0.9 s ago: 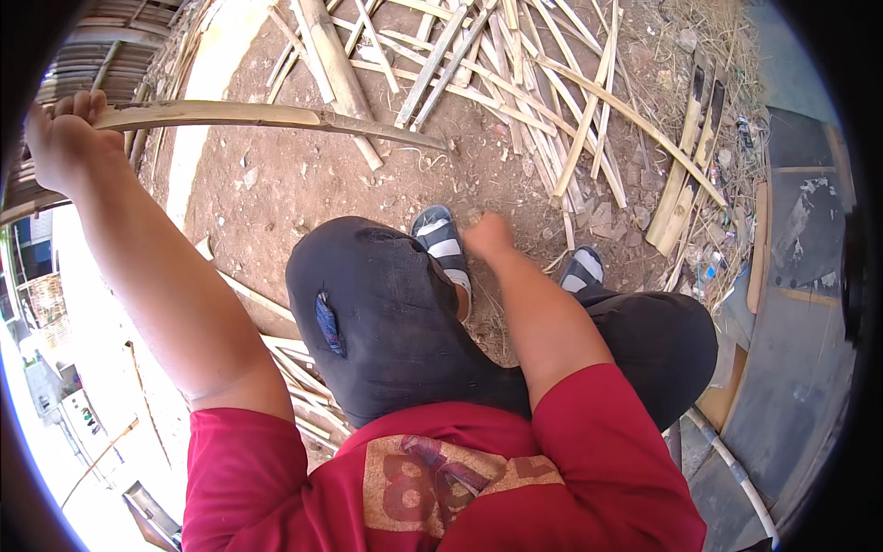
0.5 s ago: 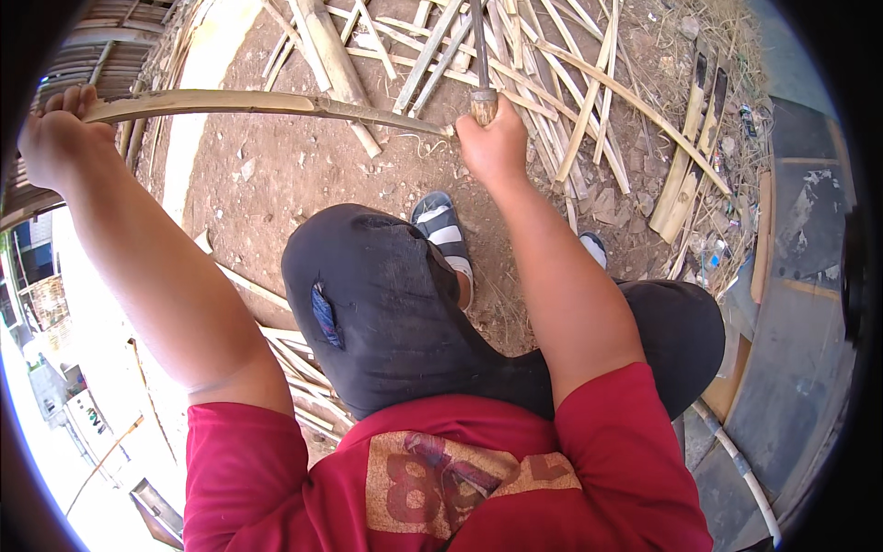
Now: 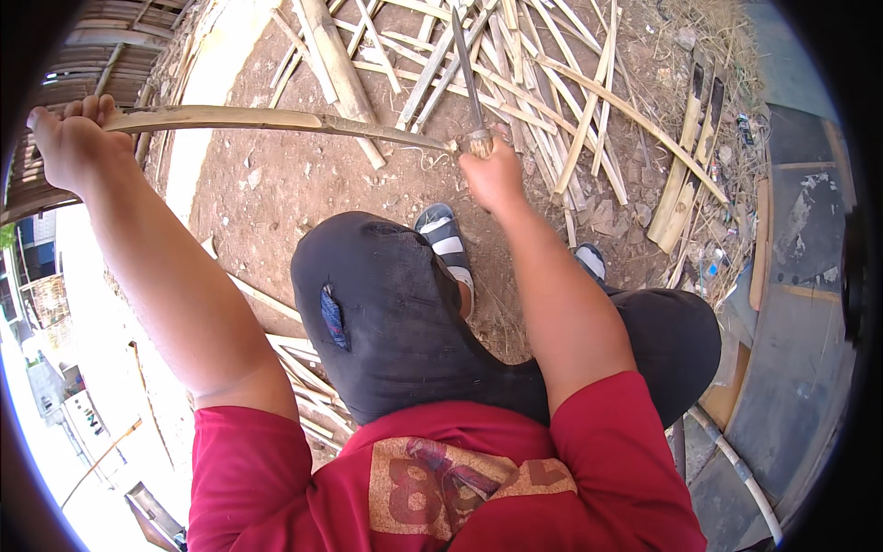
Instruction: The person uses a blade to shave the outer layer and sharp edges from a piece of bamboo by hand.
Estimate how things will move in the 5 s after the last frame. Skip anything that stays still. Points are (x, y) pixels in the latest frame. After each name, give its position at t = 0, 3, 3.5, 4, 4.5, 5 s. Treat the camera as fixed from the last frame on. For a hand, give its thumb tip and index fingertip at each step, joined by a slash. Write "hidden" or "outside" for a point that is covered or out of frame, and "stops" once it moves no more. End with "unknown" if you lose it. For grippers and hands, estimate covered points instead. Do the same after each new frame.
long split bamboo strip: (265, 119) hidden hidden (234, 118) stops
machete with wooden handle: (468, 83) (436, 167) (436, 166) (443, 112) (436, 72) (449, 111)
right hand: (467, 160)/(479, 149) (452, 210)/(463, 197) (453, 206)/(463, 190) (448, 176)/(462, 159) (429, 132)/(442, 117) (446, 171)/(456, 167)

